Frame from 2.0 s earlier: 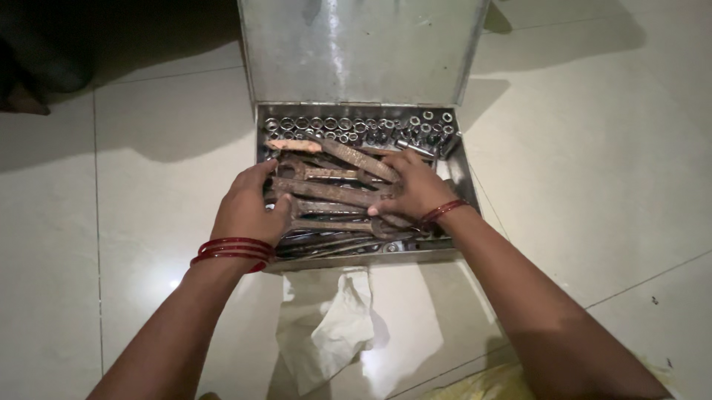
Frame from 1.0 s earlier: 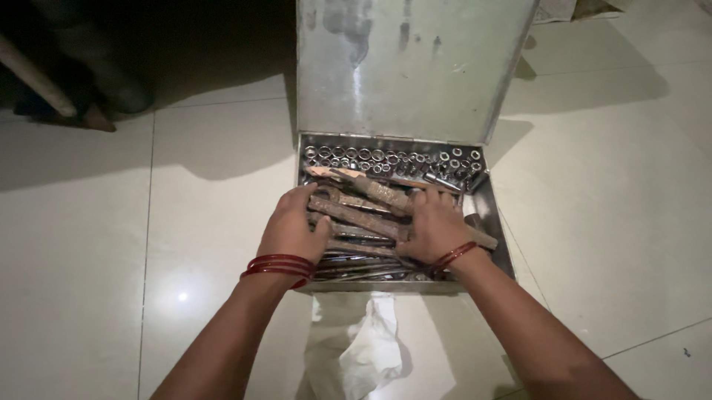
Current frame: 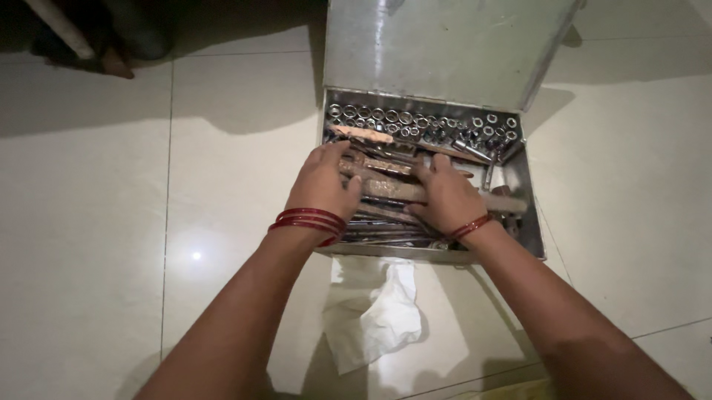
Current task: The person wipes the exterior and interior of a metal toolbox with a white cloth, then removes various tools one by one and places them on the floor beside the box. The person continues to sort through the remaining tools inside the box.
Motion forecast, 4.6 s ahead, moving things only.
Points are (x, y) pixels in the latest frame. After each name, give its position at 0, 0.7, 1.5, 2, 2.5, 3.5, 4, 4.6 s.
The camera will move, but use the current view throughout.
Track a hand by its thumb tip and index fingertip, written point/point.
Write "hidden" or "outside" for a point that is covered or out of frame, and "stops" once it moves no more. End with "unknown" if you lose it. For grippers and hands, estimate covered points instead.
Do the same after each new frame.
long flat file and rusty wrench bunch: (417, 193) (422, 178) (631, 211) (599, 211) (591, 205) (598, 242) stops
file with orange handle: (398, 141) (398, 141) (398, 141) (398, 141) (398, 141) (416, 139) (408, 138) (407, 145)
left hand: (357, 177)/(343, 141) (345, 122)/(335, 79) (361, 160)/(345, 113) (360, 163)/(345, 118) (359, 165)/(347, 117) (364, 157)/(353, 113) (366, 152)/(348, 106) (366, 151)/(349, 106)
right hand: (410, 210)/(414, 172) (432, 194)/(442, 184) (604, 211)/(630, 189) (578, 216)/(594, 208) (573, 197)/(605, 175) (405, 173)/(415, 146) (410, 175)/(418, 149) (421, 181)/(420, 161)

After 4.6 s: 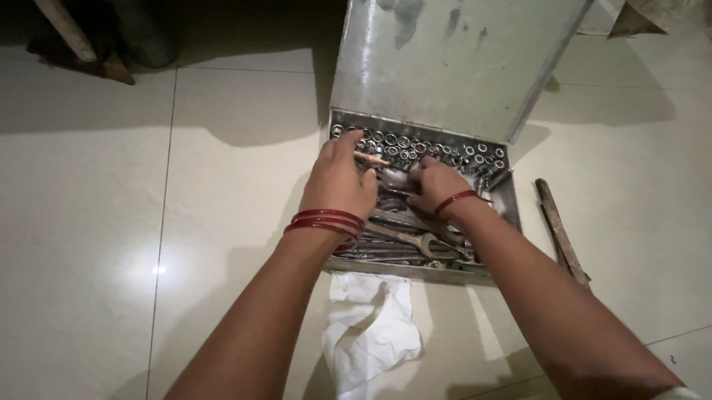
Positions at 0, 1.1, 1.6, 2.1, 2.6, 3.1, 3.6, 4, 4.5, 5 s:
file with orange handle: (400, 168) (423, 179) (453, 183) (576, 226) (564, 222) stops
bent rusty metal rod: (432, 193) (432, 193) (432, 193) (432, 193) (432, 193) (423, 195) (426, 190) (479, 138) (589, 219) (581, 237)
pair of rusty open-end wrenches: (392, 191) (392, 191) (392, 191) (392, 191) (392, 191) (392, 191) (389, 194) (423, 213) stops
left hand: (369, 173)/(355, 130) (374, 177)/(360, 134) (373, 180)/(361, 136) (369, 187)/(361, 144) (374, 188)/(366, 149) (373, 187)/(370, 155) (369, 191)/(367, 159) (371, 165)/(365, 123) (370, 166)/(374, 133) (373, 170)/(376, 137)
right hand: (411, 202)/(410, 183) (427, 212)/(427, 200) (469, 202)/(466, 192) (578, 240)/(583, 228) (528, 199)/(535, 192) (411, 231)/(423, 207) (407, 220)/(400, 198) (485, 160)/(482, 147) (590, 228)/(588, 221) (576, 224)/(571, 213)

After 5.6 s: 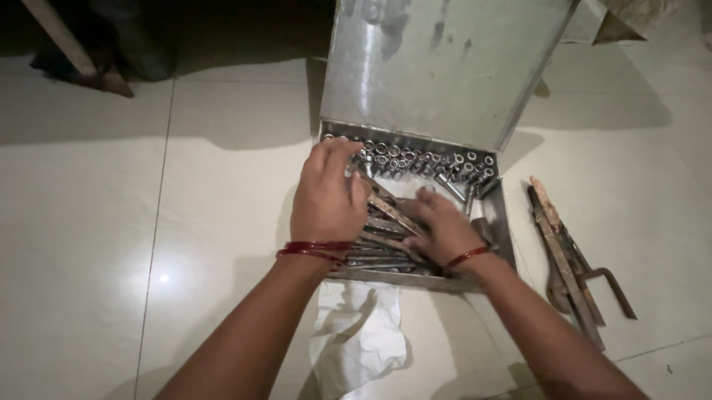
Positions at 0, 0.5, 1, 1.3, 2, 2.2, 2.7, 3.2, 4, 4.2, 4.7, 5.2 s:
pair of rusty open-end wrenches: (394, 212) (388, 206) (385, 203) (382, 208) (382, 210) (382, 206) (391, 200) (403, 198) (412, 205) (415, 205) (432, 199) (539, 203)
large open-end wrench: (384, 227) (384, 227) (381, 223) (381, 223) (382, 227) (382, 223) (383, 216) (392, 217) (390, 217) (392, 218) stops
left hand: (356, 175)/(356, 145) (360, 184)/(364, 161) (361, 215)/(361, 198) (359, 223)/(361, 193) (362, 211)/(363, 198) (364, 215)/(364, 199) (363, 214)/(363, 201) (363, 216)/(364, 206) (362, 216)/(363, 206) (362, 216)/(362, 207) (361, 215)/(363, 206) (366, 216)/(371, 206)
right hand: (406, 242)/(401, 202) (390, 255)/(394, 211) (389, 245)/(389, 221) (388, 250)/(389, 205) (396, 245)/(395, 220) (398, 244)/(398, 215) (407, 225)/(407, 202) (423, 219)/(424, 201) (430, 239)/(442, 225) (435, 234)/(445, 222) (446, 220)/(449, 206) (557, 229)/(560, 226)

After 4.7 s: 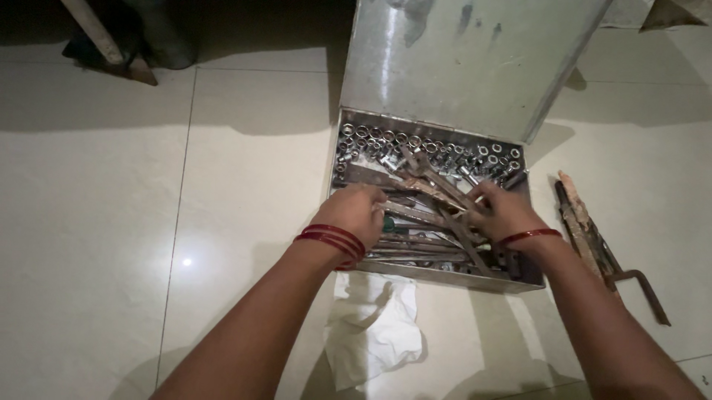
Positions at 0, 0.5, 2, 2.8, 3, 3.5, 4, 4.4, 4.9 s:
pair of rusty open-end wrenches: (454, 197) (573, 203) (593, 231) (584, 236) (585, 233) (593, 246) stops
thin flat rusty metal tool: (456, 228) (456, 228) (456, 228) (456, 228) (456, 228) (457, 212) (455, 206) (459, 201) (454, 208)
left hand: (378, 211)/(380, 202) (383, 213)/(388, 202) (384, 215)/(384, 209) (381, 220)/(383, 209) (380, 221)/(381, 210) (375, 216)/(379, 207) (346, 215)/(349, 205) stops
right hand: (469, 218)/(472, 203) (592, 232)/(596, 229) (604, 234)/(608, 236) (582, 244)/(595, 250) (589, 248)/(597, 246) (443, 236)/(446, 215) (413, 261)/(419, 215) (418, 245)/(424, 207) (449, 235)/(448, 199)

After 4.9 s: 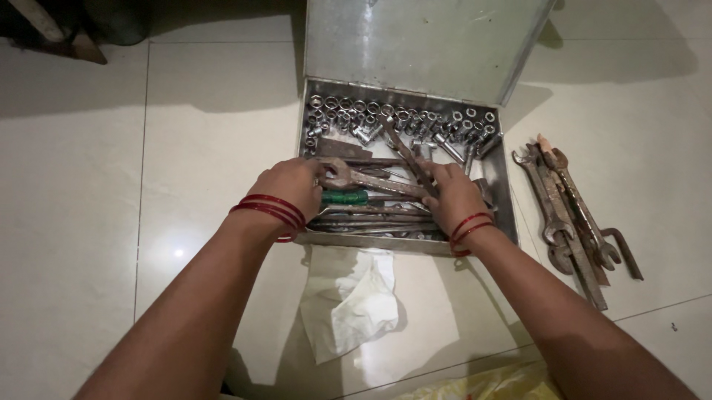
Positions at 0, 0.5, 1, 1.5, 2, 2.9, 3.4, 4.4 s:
thin flat rusty metal tool: (416, 168) (410, 164) (470, 118) hidden hidden hidden hidden hidden
large open-end wrench: (380, 184) (382, 183) (389, 183) (391, 184) (380, 182) (381, 184) (392, 181) (575, 188)
green-handled screwdriver: (364, 198) (364, 198) (364, 198) (364, 198) (364, 198) (364, 198) (365, 194) (544, 165)
left hand: (315, 187)/(319, 176) (314, 188)/(319, 177) (318, 189)/(322, 176) (337, 198)/(342, 174) (336, 198)/(339, 173) (332, 180)/(336, 151) (337, 160)/(337, 124) (386, 142)/(390, 109)
right hand: (425, 201)/(423, 164) (425, 188)/(430, 171) (492, 157)/(495, 153) (579, 192)/(588, 183) (411, 196)/(405, 167) (404, 201)/(403, 186) (411, 196)/(408, 179) (570, 204)/(585, 204)

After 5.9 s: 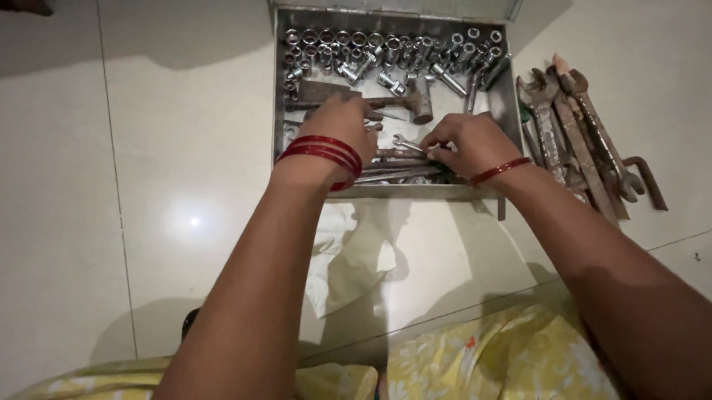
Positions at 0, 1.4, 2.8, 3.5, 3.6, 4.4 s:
small rusty hammer: (387, 102) (372, 120) (343, 95) (385, 78) (399, 72) (552, 137)
left hand: (372, 135)/(363, 116) (307, 41)/(307, 1) (294, 108)/(296, 102) (356, 119)/(349, 125) (367, 118)/(363, 126) (354, 133)/(346, 108)
right hand: (431, 154)/(426, 146) (410, 125)/(390, 104) (362, 93)/(351, 87) (402, 48)/(372, 56) (411, 40)/(387, 54) (542, 154)/(543, 160)

